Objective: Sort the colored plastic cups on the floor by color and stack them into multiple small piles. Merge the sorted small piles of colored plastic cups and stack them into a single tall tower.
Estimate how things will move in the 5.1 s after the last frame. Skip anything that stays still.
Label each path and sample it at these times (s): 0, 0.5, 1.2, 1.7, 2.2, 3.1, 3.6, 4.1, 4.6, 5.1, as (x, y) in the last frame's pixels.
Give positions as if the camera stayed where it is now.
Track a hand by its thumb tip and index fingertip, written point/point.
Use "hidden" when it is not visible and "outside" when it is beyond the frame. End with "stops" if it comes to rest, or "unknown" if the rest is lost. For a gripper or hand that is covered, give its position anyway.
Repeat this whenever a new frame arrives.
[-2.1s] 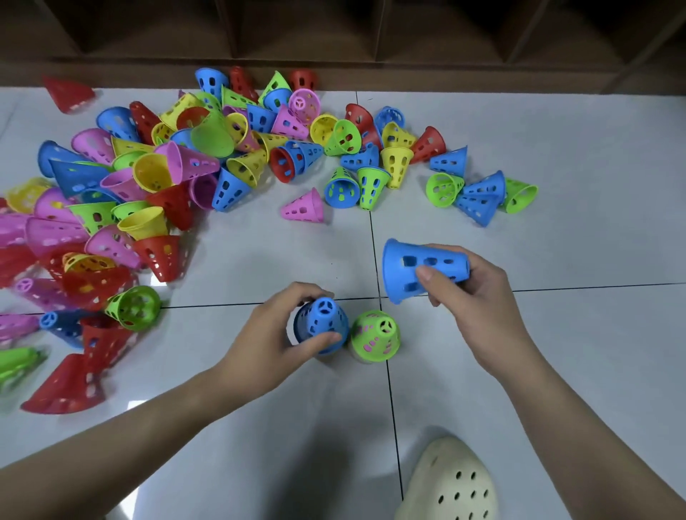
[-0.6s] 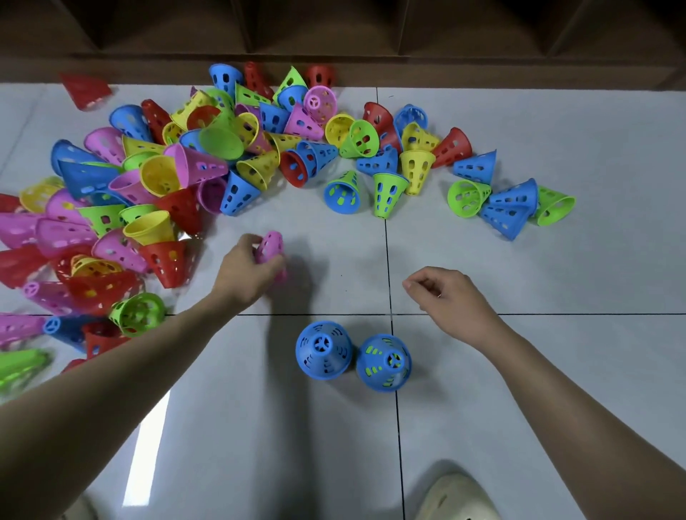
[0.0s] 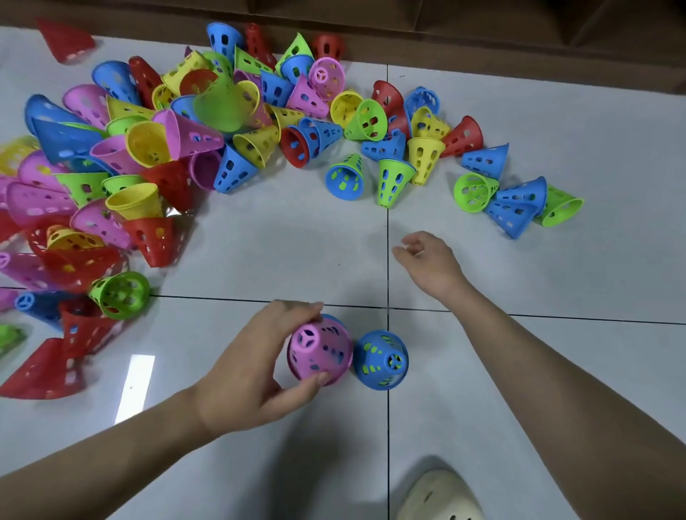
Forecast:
green plastic cup: (393, 180) (394, 177) (426, 205) (440, 327) (384, 374) (380, 367) (380, 367) (380, 367) hidden hidden
blue plastic cup: hidden hidden (387, 208) (426, 292) (426, 292) (503, 284) (492, 282) (407, 374) (383, 369) (354, 378)
green plastic cup: (352, 164) (352, 164) (357, 174) (320, 221) (316, 331) (318, 342) (318, 342) (318, 342) hidden hidden
blue plastic cup: (344, 181) (344, 181) (327, 232) (314, 270) (277, 356) (274, 332) (274, 326) (281, 300) (322, 350) (309, 345)
left hand: (325, 369)/(319, 304) (295, 237)/(299, 235) (371, 190)/(341, 179) (334, 250)/(311, 222) (334, 370)/(317, 315) (273, 360)/(270, 316) (286, 337)/(279, 310) (280, 306)/(277, 285) (332, 365)/(331, 323) (146, 318)/(182, 257)
right hand: (395, 247)/(400, 242) (376, 186)/(398, 187) (424, 205)/(438, 216) (442, 324)/(451, 326) (380, 399)/(389, 349) (506, 305)/(518, 270) (474, 283)/(485, 270) (397, 379)/(415, 341) (376, 387)/(383, 345) (271, 316)/(273, 255)

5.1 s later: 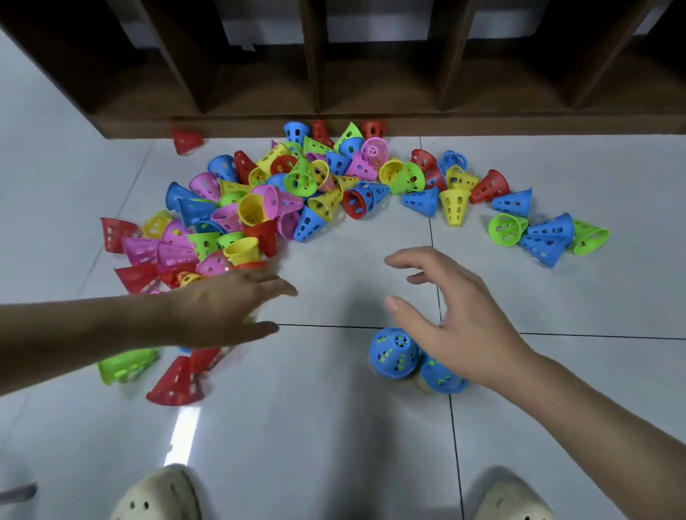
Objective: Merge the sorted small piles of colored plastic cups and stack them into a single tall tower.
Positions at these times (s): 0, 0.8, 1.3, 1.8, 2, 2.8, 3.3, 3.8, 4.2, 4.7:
green plastic cup: (229, 321) (222, 321) (246, 327) (261, 277) (321, 262) (453, 356) (437, 371) stops
red plastic cup: (219, 342) (212, 337) (219, 336) (232, 311) (273, 296) (394, 351) (384, 358) stops
red plastic cup: (176, 384) (176, 384) (176, 384) (176, 384) (176, 384) (176, 384) (174, 382) (173, 380) (178, 335) (137, 341)
left hand: (282, 323)/(300, 283) (213, 348)/(197, 327) (224, 348)/(200, 326) (228, 315)/(224, 305) (273, 297)/(268, 294) (390, 365)/(395, 326) (206, 361)/(187, 342) (178, 382)/(150, 386) (184, 335)/(173, 324) (143, 341)/(132, 328)
right hand: (387, 303)/(384, 268) (208, 316)/(221, 297) (247, 337)/(259, 314) (241, 296)/(266, 286) (299, 283)/(318, 264) (444, 369)/(458, 349) (420, 356)/(436, 313) (273, 314)/(276, 291) (264, 294)/(279, 281) (242, 281)/(263, 273)

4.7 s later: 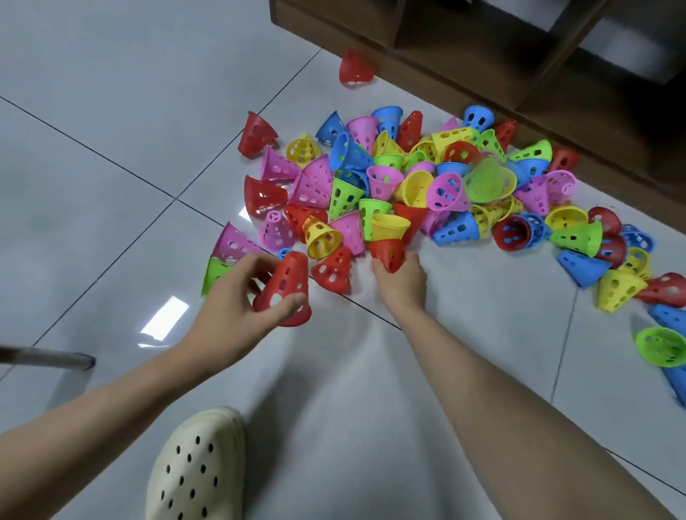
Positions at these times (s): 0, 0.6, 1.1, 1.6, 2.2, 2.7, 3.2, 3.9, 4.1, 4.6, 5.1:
red plastic cup: (285, 289) (506, 376) (574, 459) (565, 446) (565, 446) (565, 446) (565, 446) (565, 446) (565, 446) hidden hidden
red plastic cup: (388, 254) outside outside (620, 502) (628, 508) (628, 508) (628, 508) (628, 508) (628, 508) (628, 508) hidden
yellow plastic cup: (388, 226) (406, 293) (406, 293) (406, 293) (406, 293) (379, 317) (397, 298) (620, 321) outside outside (600, 494)
red plastic cup: (333, 270) (333, 270) (333, 270) (333, 270) (333, 270) (348, 272) (348, 286) (483, 332) (548, 394) (553, 444) (546, 442)
left hand: (300, 297)/(286, 272) (524, 392)/(505, 347) (573, 477)/(580, 440) (445, 375)/(445, 368) (310, 302)/(311, 267) (367, 272)/(333, 269) (353, 311)/(338, 291) (500, 375)/(486, 331) (561, 440)/(557, 386) (559, 476)/(569, 430) (471, 411)/(475, 372)
right hand: (374, 259)/(392, 259) (675, 391)/(682, 361) outside (600, 513)/(612, 489) (435, 337)/(448, 310) (370, 334)/(392, 327) (385, 300)/(399, 301) (634, 338)/(599, 322) outside outside/(683, 494) (587, 512)/(613, 478)

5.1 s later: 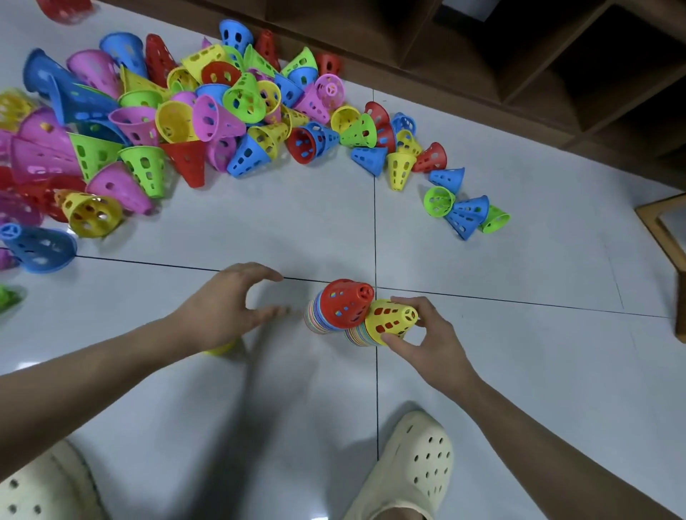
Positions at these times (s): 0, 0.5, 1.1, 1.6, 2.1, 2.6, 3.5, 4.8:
yellow plastic cup: (222, 347) (208, 329) (139, 256) outside outside (132, 201) (349, 301) (348, 301)
red plastic cup: (188, 162) (188, 162) (188, 162) (185, 158) (171, 149) (272, 168) (435, 315) (391, 317)
red plastic cup: hidden hidden hidden hidden hidden hidden (239, 289) (291, 258)
left hand: (282, 309)/(281, 276) (227, 345)/(224, 310) (153, 257)/(151, 251) outside/(25, 211) outside/(25, 187) (129, 182)/(152, 207) (364, 312)/(367, 284) (308, 268)/(301, 229)
right hand: (384, 338)/(393, 305) (382, 276)/(386, 245) (252, 194)/(261, 189) (172, 185)/(189, 173) (170, 157)/(180, 164) (278, 161)/(281, 178) (435, 323)/(437, 306) (407, 320)/(399, 279)

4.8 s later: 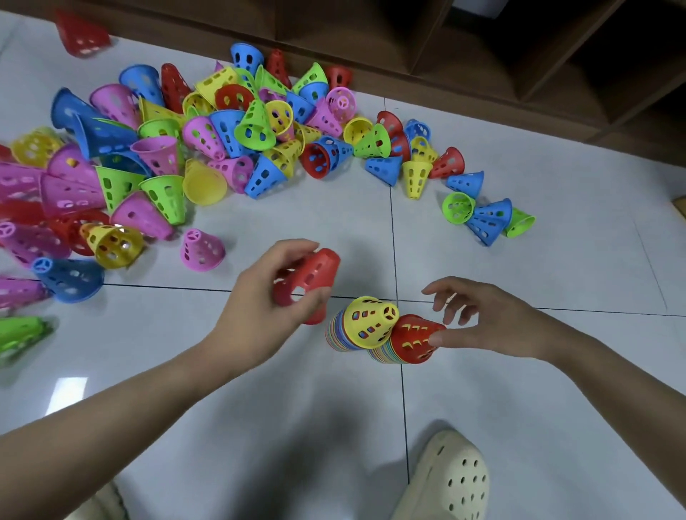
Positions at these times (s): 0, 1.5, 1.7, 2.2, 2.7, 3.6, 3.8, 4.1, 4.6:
red plastic cup: (310, 283) (362, 324) (362, 324) (362, 324) (362, 324) hidden hidden hidden hidden
blue plastic cup: (70, 278) (70, 278) (70, 278) (70, 274) (91, 233) (375, 324) stops
pink plastic cup: (202, 250) (202, 250) (202, 250) (198, 251) (214, 224) (460, 308) (446, 328) (419, 338) (417, 340)
left hand: (328, 291)/(319, 251) (107, 290)/(104, 269) (71, 303)/(48, 278) (71, 273)/(54, 260) (85, 229)/(65, 219) (386, 333)/(387, 301) (373, 335)/(386, 300) (362, 338)/(371, 293) (267, 318)/(257, 265)
right hand: (433, 342)/(423, 297) (251, 279)/(250, 263) (212, 269)/(215, 250) (190, 254)/(186, 230) (219, 211)/(215, 193) (485, 308)/(480, 287) (470, 328)/(465, 313) (432, 349)/(432, 333) (388, 286)/(389, 273)

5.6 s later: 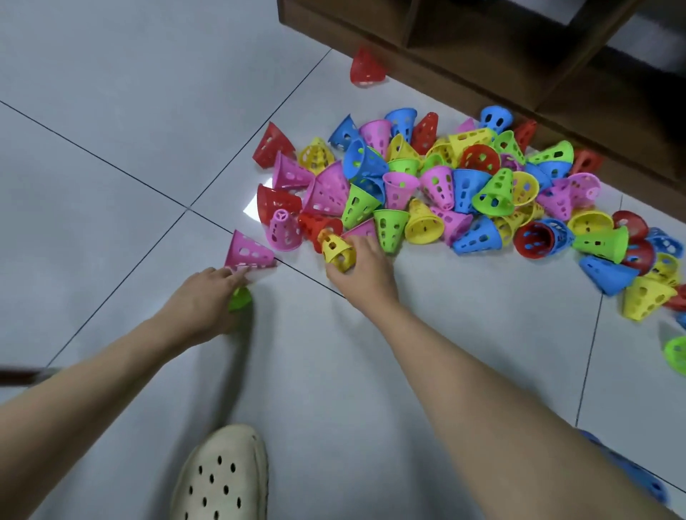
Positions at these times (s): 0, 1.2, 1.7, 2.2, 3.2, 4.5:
green plastic cup: (239, 297) (403, 305) (538, 387) (607, 457) (640, 502) hidden
yellow plastic cup: (338, 251) (488, 299) outside outside outside hidden
pink plastic cup: (248, 253) (248, 253) (248, 253) (248, 253) (248, 253) (279, 261)
left hand: (235, 316)/(244, 283) (416, 288)/(407, 282) (579, 397)/(560, 342) (650, 474)/(651, 425) (487, 398)/(485, 350) (296, 279)/(284, 259)
right hand: (328, 266)/(345, 249) (467, 311)/(486, 304) outside outside/(658, 513) outside (378, 235)/(391, 240)

